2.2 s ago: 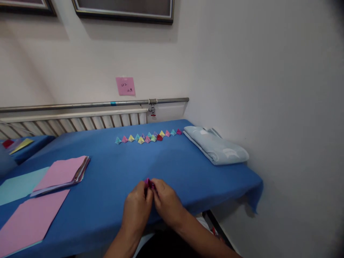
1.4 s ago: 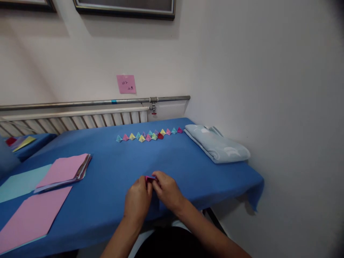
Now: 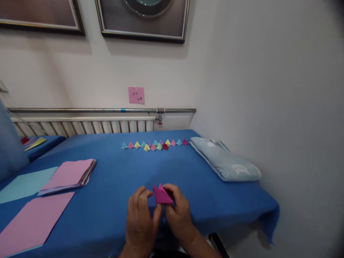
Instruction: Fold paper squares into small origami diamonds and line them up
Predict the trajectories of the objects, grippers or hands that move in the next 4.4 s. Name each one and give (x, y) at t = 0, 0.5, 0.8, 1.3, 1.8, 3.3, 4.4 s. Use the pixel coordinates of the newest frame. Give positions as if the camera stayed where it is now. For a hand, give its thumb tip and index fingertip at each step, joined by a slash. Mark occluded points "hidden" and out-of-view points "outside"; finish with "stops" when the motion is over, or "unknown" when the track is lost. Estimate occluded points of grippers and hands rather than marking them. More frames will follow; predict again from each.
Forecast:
magenta origami paper: (162, 196) (168, 200) (165, 205) (165, 206) (165, 199) (152, 203) (151, 212)
left hand: (156, 199)/(152, 192) (156, 201)/(157, 198) (155, 197)/(157, 202) (152, 194)/(151, 197) (156, 210)/(159, 202) (148, 202)/(143, 201) (149, 213)/(154, 215)
right hand: (165, 196)/(162, 188) (164, 197)/(161, 193) (161, 201)/(160, 197) (161, 201)/(160, 198) (165, 200)/(161, 190) (161, 214)/(155, 195) (158, 210)/(157, 213)

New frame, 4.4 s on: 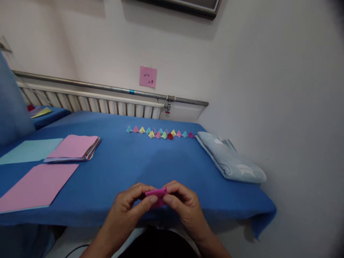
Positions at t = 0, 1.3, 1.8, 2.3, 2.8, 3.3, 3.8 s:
magenta origami paper: (157, 195) (158, 199) (158, 197) (156, 191) (156, 192) (159, 199) (161, 203)
left hand: (156, 196)/(160, 198) (159, 194)/(155, 206) (162, 196)/(155, 208) (159, 198)/(155, 207) (159, 198)/(155, 210) (162, 206)/(155, 218) (162, 207)/(154, 226)
right hand: (164, 195)/(163, 198) (163, 184)/(163, 192) (162, 183)/(163, 190) (162, 193)/(162, 203) (162, 196)/(165, 206) (163, 192)/(165, 202) (166, 187)/(170, 201)

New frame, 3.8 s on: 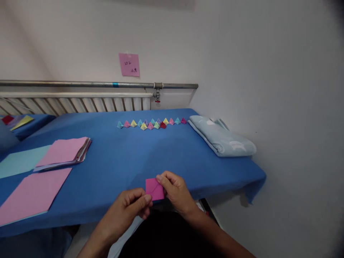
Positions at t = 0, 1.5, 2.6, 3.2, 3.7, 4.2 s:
magenta origami paper: (155, 189) (154, 186) (149, 185) (152, 195) (152, 186) (152, 188)
left hand: (154, 193)/(150, 211) (155, 196)/(155, 196) (144, 186)/(142, 196) (146, 194)/(147, 200) (145, 180)/(145, 190) (145, 186)/(154, 185)
right hand: (158, 174)/(164, 186) (158, 178)/(160, 184) (153, 187)/(157, 191) (153, 186)/(152, 191) (152, 173)/(152, 180) (151, 175)/(152, 175)

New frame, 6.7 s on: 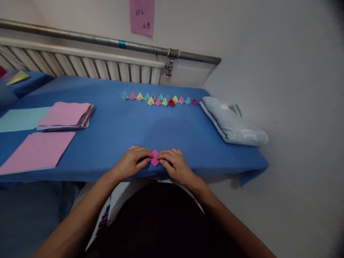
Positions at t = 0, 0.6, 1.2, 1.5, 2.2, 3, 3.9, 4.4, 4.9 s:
left hand: (151, 159)/(155, 158) (152, 159)/(154, 152) (151, 158)/(155, 159) (152, 158)/(153, 147) (151, 159)/(150, 150) (152, 164)/(152, 157) (144, 163)/(148, 161) (149, 162)/(152, 159) (151, 162)/(154, 162)
right hand: (161, 159)/(156, 160) (159, 159)/(157, 151) (161, 159)/(159, 160) (162, 158)/(161, 155) (162, 158)/(160, 158) (168, 160)/(162, 157) (172, 168)/(162, 163) (160, 161)/(152, 155) (161, 166)/(154, 159)

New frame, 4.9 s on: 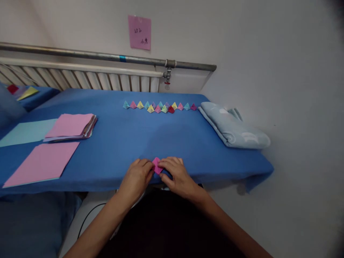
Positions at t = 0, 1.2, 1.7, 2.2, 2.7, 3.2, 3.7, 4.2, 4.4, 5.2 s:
magenta origami paper: (157, 166) (157, 166) (157, 166) (157, 166) (157, 167) (157, 166) (157, 166) (159, 166) (158, 167) (155, 157)
left hand: (152, 170)/(155, 170) (153, 164)/(151, 166) (151, 162)/(150, 165) (151, 161)/(149, 163) (151, 162)/(146, 165) (151, 163)/(149, 163) (143, 175)/(153, 166) (155, 161)/(160, 154) (157, 163)/(163, 160) (154, 155)/(149, 149)
right hand: (163, 174)/(156, 167) (162, 162)/(162, 165) (161, 160)/(164, 165) (161, 160)/(164, 164) (161, 160)/(165, 164) (164, 161)/(167, 163) (164, 161)/(168, 164) (164, 162)/(167, 163) (166, 161)/(168, 163) (159, 164)/(160, 162)

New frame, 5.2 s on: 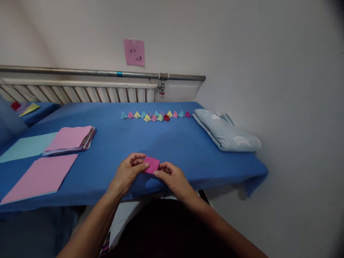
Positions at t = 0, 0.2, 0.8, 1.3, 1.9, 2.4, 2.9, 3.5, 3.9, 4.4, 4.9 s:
magenta origami paper: (151, 165) (153, 167) (154, 176) (153, 173) stops
left hand: (150, 162)/(145, 157) (151, 166)/(149, 162) (149, 181)/(154, 178) (149, 178)/(150, 177) (149, 173)/(147, 177) (148, 172)/(147, 178) (148, 173)/(146, 178) (148, 173)/(146, 178) (148, 173)/(145, 178) (149, 179)/(158, 176) (149, 179)/(157, 175)
right hand: (155, 172)/(156, 170) (157, 170)/(157, 172) (160, 179)/(156, 177) (159, 174)/(159, 176) (158, 170)/(161, 175) (157, 171)/(161, 174) (160, 172)/(161, 174) (160, 171)/(161, 174) (161, 171)/(161, 174) (160, 172)/(162, 173) (159, 169)/(157, 171)

